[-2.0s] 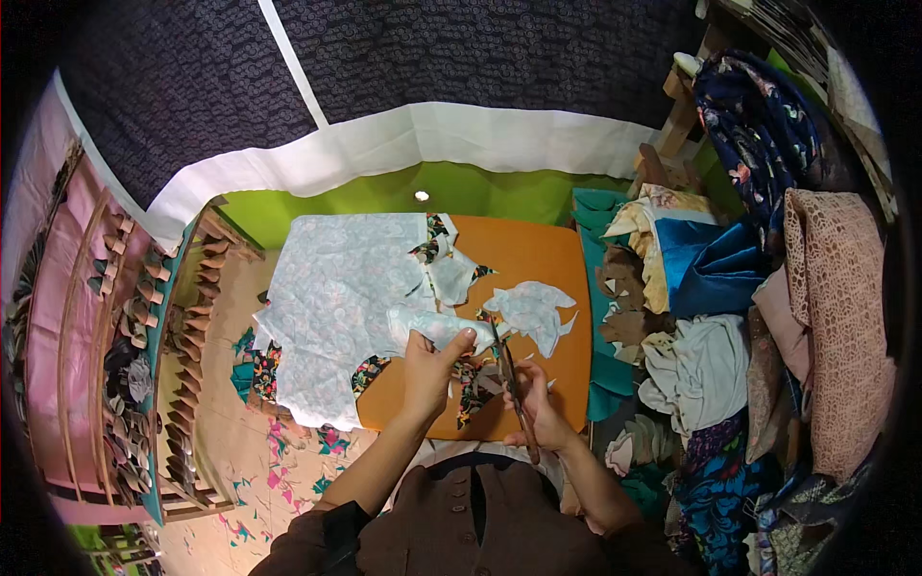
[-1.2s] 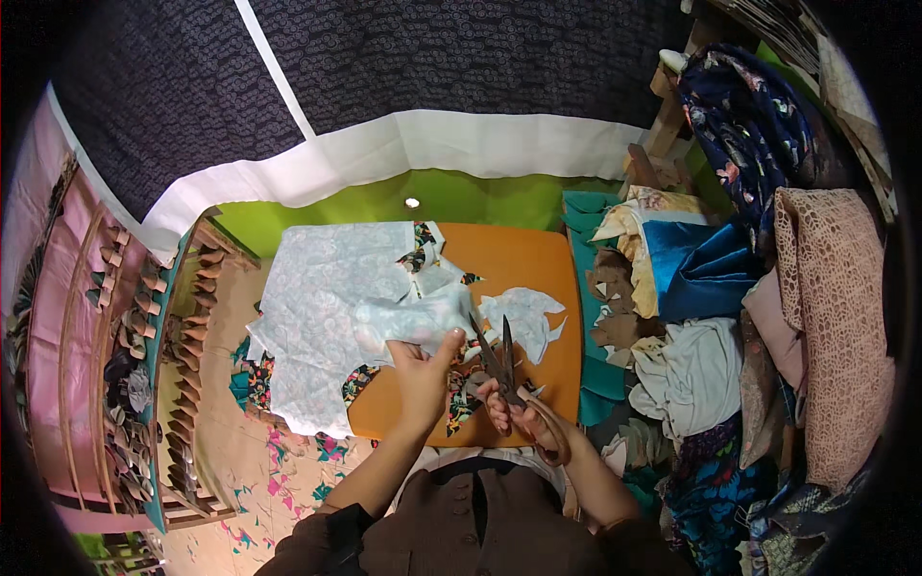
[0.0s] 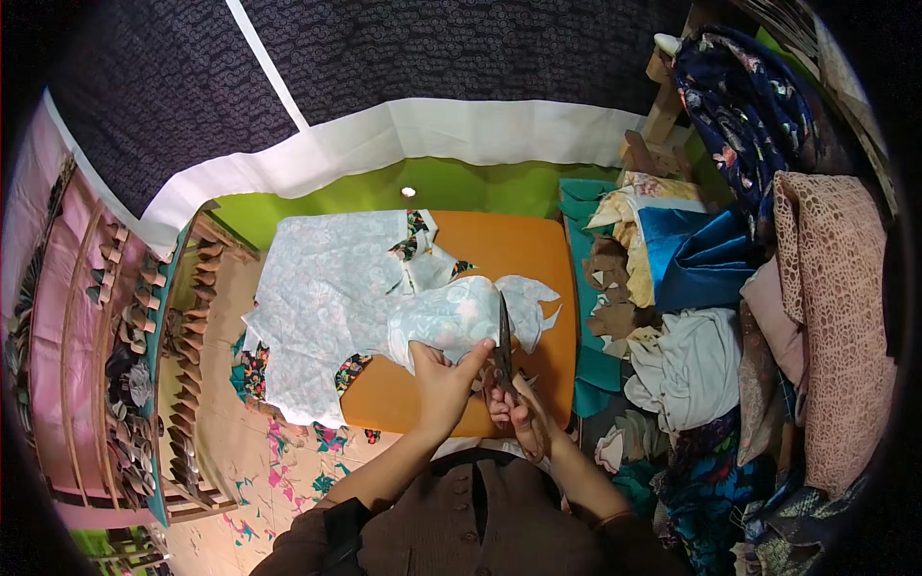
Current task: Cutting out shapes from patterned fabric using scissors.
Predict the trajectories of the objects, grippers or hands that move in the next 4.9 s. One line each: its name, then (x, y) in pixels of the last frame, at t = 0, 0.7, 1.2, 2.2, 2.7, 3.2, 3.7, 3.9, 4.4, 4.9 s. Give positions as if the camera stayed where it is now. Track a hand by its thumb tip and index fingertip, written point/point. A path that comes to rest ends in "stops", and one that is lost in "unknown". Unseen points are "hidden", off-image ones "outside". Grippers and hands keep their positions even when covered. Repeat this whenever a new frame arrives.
left hand: (487, 340)/(447, 335) (482, 332)/(440, 329) (486, 336)/(442, 338) (496, 350)/(457, 326) (497, 349)/(456, 328) (493, 333)/(449, 321) (497, 336)/(451, 322) stops
right hand: (505, 390)/(486, 380) (513, 409)/(492, 393) (508, 384)/(492, 386) (513, 387)/(488, 385) (522, 386)/(492, 384) (515, 402)/(499, 389) (519, 385)/(500, 391) (517, 393)/(498, 389) (525, 383)/(503, 388) (510, 413)/(506, 392)

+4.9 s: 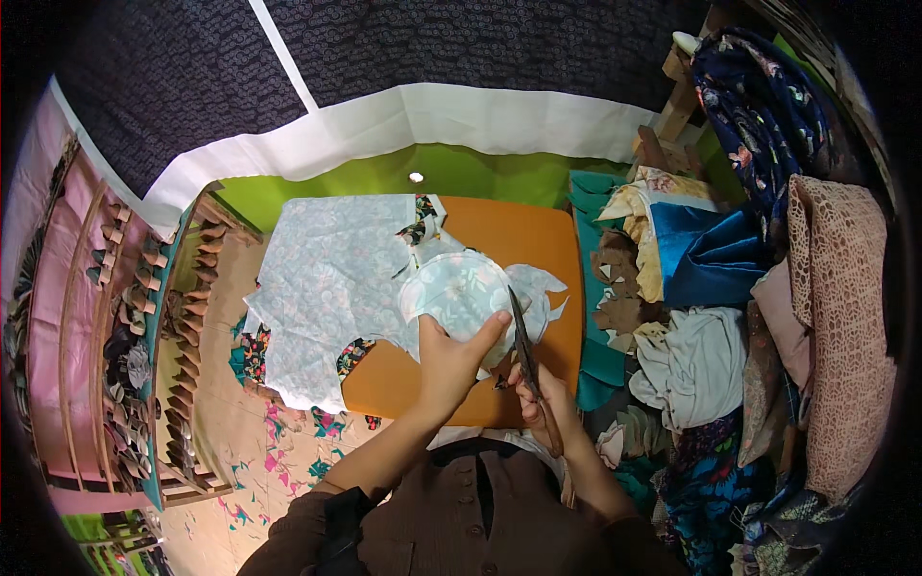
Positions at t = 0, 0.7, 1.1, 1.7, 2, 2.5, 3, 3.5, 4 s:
left hand: (503, 314)/(464, 303) (507, 327)/(461, 309) (509, 332)/(469, 315) (506, 340)/(474, 303) (499, 316)/(469, 293) (500, 315)/(462, 281) (505, 325)/(456, 272) (504, 326)/(466, 285) (505, 320)/(455, 274)
right hand: (518, 403)/(512, 382) (532, 394)/(511, 379) (528, 388)/(511, 376) (533, 385)/(517, 378) (517, 392)/(516, 378) (531, 391)/(513, 377) stops

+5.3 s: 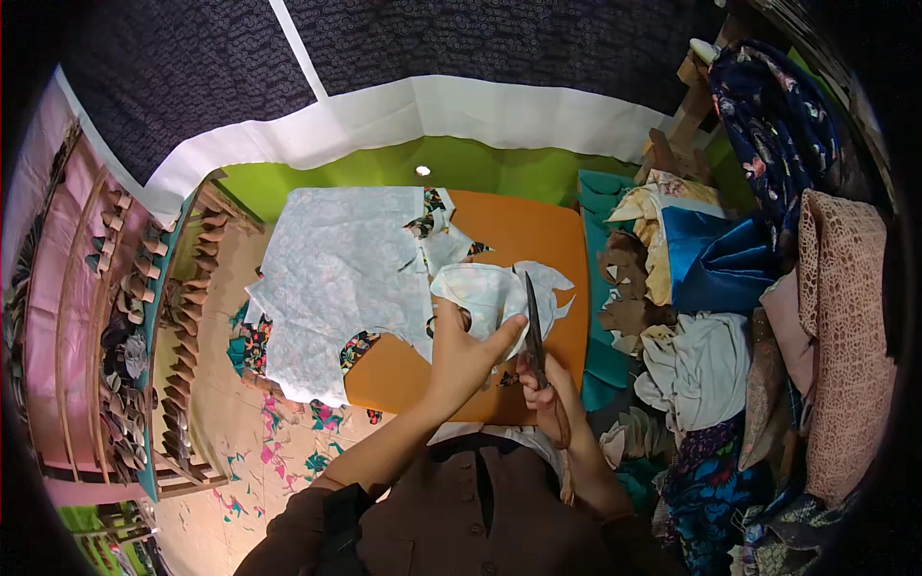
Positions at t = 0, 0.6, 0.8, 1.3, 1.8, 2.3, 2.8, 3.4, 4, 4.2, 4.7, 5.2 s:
large metal scissors: (537, 354) (535, 352) (538, 355) (534, 359) (530, 361) (521, 359) (522, 361) (532, 362) (524, 367) (524, 367) (523, 366) (530, 371)
small pale floral fabric piece: (480, 298) (478, 295) (483, 297) (478, 302) (479, 310) (480, 316) (482, 319) (489, 321) (485, 333) (485, 333) (485, 337) (496, 336)
left hand: (521, 321)/(472, 267) (507, 327)/(466, 264) (515, 335)/(476, 266) (507, 324)/(498, 317) (499, 335)/(486, 334) (501, 342)/(487, 342) (500, 351)/(486, 351) (509, 333)/(497, 332) (499, 347)/(482, 353) (498, 341)/(476, 354) (500, 347)/(477, 357) (503, 333)/(494, 334)
right hand: (540, 382)/(517, 366) (540, 390)/(522, 368) (539, 384)/(523, 371) (523, 395)/(522, 373) (521, 377)/(520, 375) (541, 365)/(514, 379) (532, 389)/(510, 382) (529, 399)/(524, 380) (521, 406)/(521, 382) (517, 401)/(517, 382) (510, 406)/(523, 383) (532, 393)/(513, 379)

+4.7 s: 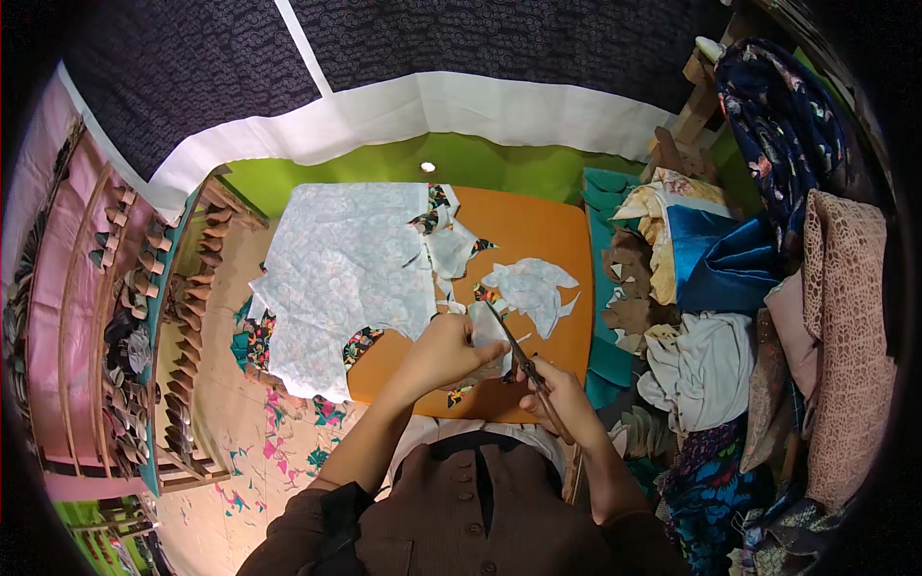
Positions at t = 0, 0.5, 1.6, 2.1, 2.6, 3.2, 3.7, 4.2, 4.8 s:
small pale floral fabric piece: (488, 334) (499, 334) (494, 334) (496, 338) (495, 333) (497, 341) (497, 346) (500, 355) (494, 370)
left hand: (503, 345)/(479, 354) (506, 330)/(497, 332) (498, 328)/(480, 335) (503, 334)/(474, 346) (501, 333)/(471, 348) (507, 340)/(483, 349) (503, 346)/(476, 359) (502, 332)/(480, 349) (505, 345)/(473, 365)
right hand: (512, 404)/(526, 381) (534, 391)/(515, 377) (537, 389)/(524, 384) (539, 382)/(521, 378) (536, 388)/(521, 383) (538, 394)/(513, 377) (521, 399)/(520, 379) (524, 391)/(520, 375) (521, 398)/(522, 386)

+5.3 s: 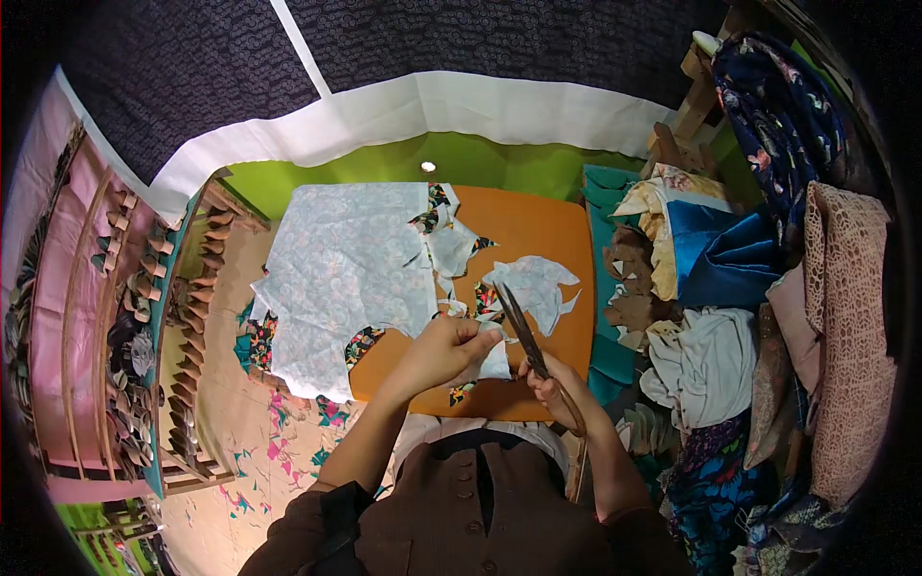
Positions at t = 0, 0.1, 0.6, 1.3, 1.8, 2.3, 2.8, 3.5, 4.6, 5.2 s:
large metal scissors: (533, 354) (528, 359) (521, 359) (519, 359) (520, 363) (523, 349) (521, 347) (498, 321) (428, 344) (397, 340)
small pale floral fabric piece: (494, 359) (494, 358) (496, 357) (495, 357) (491, 360) (488, 352) (459, 334) (428, 342) (453, 335) (453, 335)
left hand: (499, 334)/(474, 363) (496, 332)/(475, 359) (497, 330)/(481, 351) (497, 330)/(481, 351) (495, 334)/(478, 356) (486, 326)/(471, 354) (427, 295)/(451, 296) (399, 329)/(416, 336) (375, 299)/(379, 296) (383, 314)/(386, 307)
right hand: (540, 384)/(526, 374) (531, 382)/(522, 375) (505, 397)/(517, 369) (509, 393)/(513, 371) (510, 384)/(514, 379) (525, 367)/(510, 363) (503, 352)/(506, 348) (471, 349)/(480, 325) (419, 354)/(416, 343) (386, 371)/(398, 355)

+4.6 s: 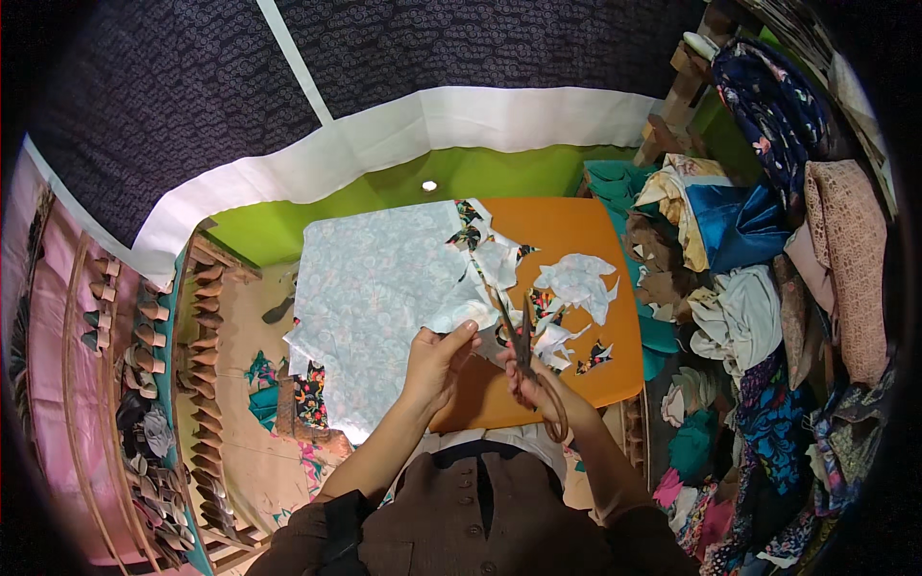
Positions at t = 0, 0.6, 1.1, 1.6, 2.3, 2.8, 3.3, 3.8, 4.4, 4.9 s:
left hand: (469, 325)/(468, 322) (482, 339)/(479, 331) (482, 337)/(479, 329) (478, 331)/(471, 317) (490, 338)/(480, 317) (487, 333)/(476, 314) (487, 337)/(471, 307) (489, 345)/(463, 287) (478, 333)/(443, 284) (480, 336)/(438, 285)
right hand: (520, 369)/(507, 361) (524, 391)/(501, 376) (530, 390)/(504, 379) (531, 390)/(512, 384) (514, 386)/(504, 380) (532, 391)/(504, 381) (528, 370)/(504, 377) (528, 394)/(504, 377) (521, 389)/(512, 384) (522, 394)/(504, 382)

